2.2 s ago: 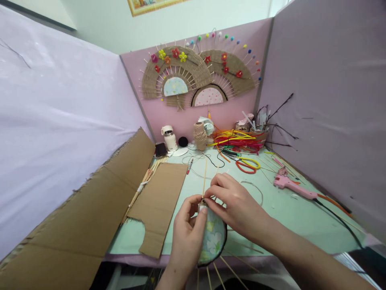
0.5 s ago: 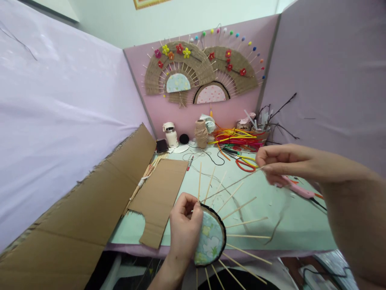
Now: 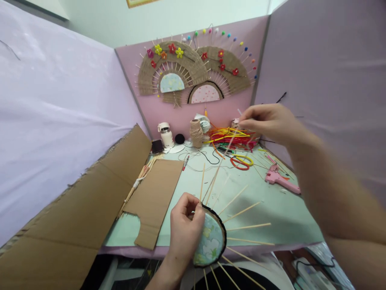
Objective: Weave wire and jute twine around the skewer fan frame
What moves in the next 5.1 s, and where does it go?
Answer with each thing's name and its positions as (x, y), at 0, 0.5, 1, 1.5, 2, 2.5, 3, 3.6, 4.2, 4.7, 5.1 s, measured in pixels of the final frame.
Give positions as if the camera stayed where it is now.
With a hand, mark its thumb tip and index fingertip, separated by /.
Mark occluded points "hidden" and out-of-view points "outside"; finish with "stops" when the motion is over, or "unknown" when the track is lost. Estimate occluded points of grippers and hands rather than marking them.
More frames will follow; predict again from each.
semicircular skewer fan frame: (212, 235) (204, 235) (204, 234) (207, 234) (207, 234) (196, 231) (202, 211) (213, 219) (211, 223) stops
strand of jute twine: (226, 154) (238, 162) (233, 159) (232, 158) (225, 155) (228, 181) (216, 174) (219, 179) (236, 185) (244, 193) (239, 200)
left hand: (201, 205)/(200, 210) (191, 204)/(191, 209) (192, 201)/(190, 206) (196, 202)/(194, 207) (196, 203)/(195, 208) (181, 201)/(181, 204) (180, 186)/(180, 190) (193, 193)/(193, 197) (192, 196)/(191, 200) (188, 198)/(187, 202) (190, 198)/(189, 202)
right hand: (239, 125)/(241, 129) (253, 145)/(256, 147) (253, 135)/(247, 139) (253, 138)/(253, 134) (244, 133)/(245, 129) (248, 176)/(247, 175) (231, 193)/(225, 195) (232, 169)/(225, 168) (286, 159)/(288, 162) unknown

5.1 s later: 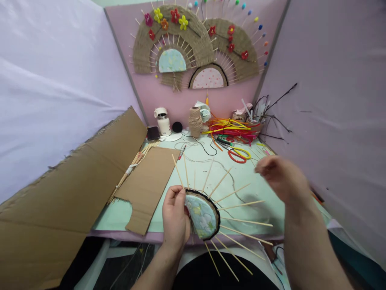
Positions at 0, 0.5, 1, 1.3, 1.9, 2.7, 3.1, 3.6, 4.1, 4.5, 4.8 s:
semicircular skewer fan frame: (203, 214) (208, 217) (207, 217) (207, 217) (208, 216) (210, 219) stops
strand of jute twine: (236, 193) (210, 163) (209, 162) (209, 163) (211, 162) (212, 162) stops
left hand: (185, 188)/(183, 192) (189, 190)/(190, 189) (189, 190)/(192, 190) (187, 191)/(192, 193) (186, 189)/(193, 186) (191, 191)/(196, 197) (191, 191)/(199, 193) (203, 197)/(203, 189) (210, 199)/(207, 193) (210, 195)/(208, 192) (206, 191)/(205, 193)
right hand: (275, 160)/(268, 168) (206, 187)/(198, 186) (206, 193)/(201, 192) (206, 195)/(203, 195) (206, 194)/(203, 194) (208, 196)/(205, 198) (210, 195)/(207, 196) (211, 194)/(208, 196) (213, 194)/(214, 197) (212, 192)/(214, 196) (216, 193)/(216, 193)

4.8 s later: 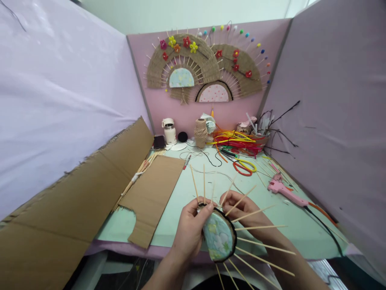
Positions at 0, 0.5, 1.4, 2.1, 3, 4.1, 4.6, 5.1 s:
semicircular skewer fan frame: (220, 234) (218, 232) (211, 230) (200, 223) (199, 204) (202, 205) (202, 209) (195, 200)
strand of jute twine: (222, 174) (239, 190) (237, 186) (230, 180) (231, 185) (232, 185) (243, 187) (234, 185)
left hand: (214, 203)/(213, 205) (211, 203)/(210, 206) (202, 212)/(204, 202) (196, 208)/(197, 196) (193, 191)/(191, 179) (192, 193)/(199, 186) (198, 196)/(199, 192) (186, 187)/(193, 181)
right hand: (223, 206)/(223, 206) (253, 181)/(254, 185) (240, 230)/(244, 240) (240, 216)/(240, 219) (243, 198)/(242, 204) (237, 209)/(237, 215) (263, 181)/(260, 179) (245, 204)/(244, 206)

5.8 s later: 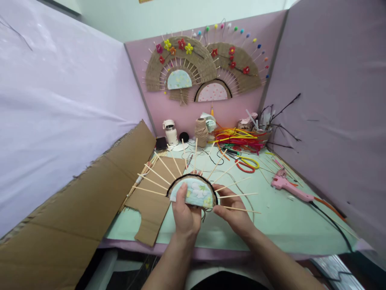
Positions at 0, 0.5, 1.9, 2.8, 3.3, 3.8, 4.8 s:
semicircular skewer fan frame: (194, 190) (190, 189) (180, 190) (180, 189) (180, 190) (179, 188) (196, 192)
strand of jute twine: (232, 177) (230, 177) (224, 193) (219, 203) (227, 192) (228, 186) (229, 184)
left hand: (186, 182)/(190, 175) (194, 187)/(197, 174) (178, 185)/(184, 174) (178, 184)/(181, 175) (179, 184)/(182, 177) (176, 182)/(183, 178) (193, 186)/(204, 181)
right hand: (213, 208)/(210, 188) (213, 202)/(210, 190) (234, 198)/(233, 202) (228, 209)/(227, 212) (243, 192)/(242, 195) (213, 218)/(213, 224) (234, 191)/(232, 192)

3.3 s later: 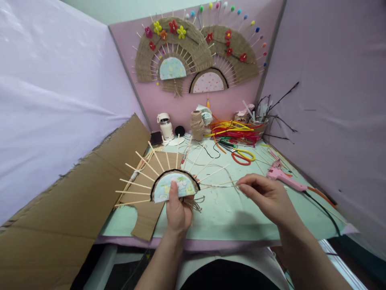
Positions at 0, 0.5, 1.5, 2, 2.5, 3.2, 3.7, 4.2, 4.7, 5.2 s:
semicircular skewer fan frame: (175, 185) (174, 183) (192, 187) (185, 186) (187, 189) (196, 194) (199, 198) (196, 196) (196, 195) (202, 200)
strand of jute twine: (223, 185) (223, 180) (224, 178) (225, 182) (235, 191) (217, 182) (214, 176) (227, 183) (241, 193) (241, 187)
left hand: (173, 179)/(177, 172) (170, 177)/(178, 173) (188, 181)/(199, 175) (183, 181)/(193, 175) (186, 184)/(192, 175) (196, 187)/(204, 182) (201, 192)/(208, 191) (199, 190)/(204, 184) (200, 192)/(204, 183) (203, 196)/(209, 189)
right hand: (239, 186)/(238, 188) (209, 212)/(208, 218) (230, 185)/(227, 185) (238, 189)/(238, 186) (264, 190)/(264, 189) (220, 179)/(222, 182) (215, 178)/(219, 180) (233, 181)/(233, 183) (263, 192)/(263, 195) (252, 171)/(254, 171)

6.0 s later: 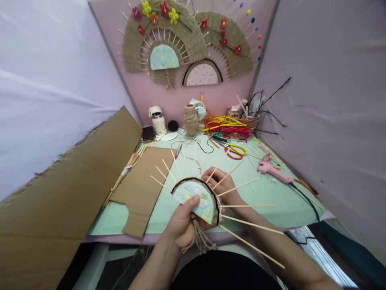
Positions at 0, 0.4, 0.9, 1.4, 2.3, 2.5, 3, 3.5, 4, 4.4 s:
semicircular skewer fan frame: (200, 199) (201, 202) (203, 204) (197, 206) (190, 183) (189, 183) (187, 185) (189, 186) (193, 191) (193, 191)
strand of jute twine: (197, 164) (201, 168) (203, 170) (231, 178) (185, 156) (190, 158) (199, 158) (209, 158) (192, 157) (189, 159)
left hand: (201, 194)/(208, 190) (205, 200)/(209, 190) (207, 203)/(211, 189) (202, 207)/(207, 195) (194, 182)/(196, 169) (194, 183)/(197, 170) (192, 184)/(195, 171) (192, 186)/(198, 177) (197, 194)/(202, 182) (189, 175)/(198, 179)
right hand: (203, 177)/(204, 180) (210, 170)/(211, 175) (213, 170)/(213, 173) (253, 163)/(251, 160) (190, 153)/(192, 152) (194, 154)/(195, 153) (203, 149)/(203, 146) (222, 141)/(221, 139) (193, 158)/(194, 157) (191, 160)/(192, 160)

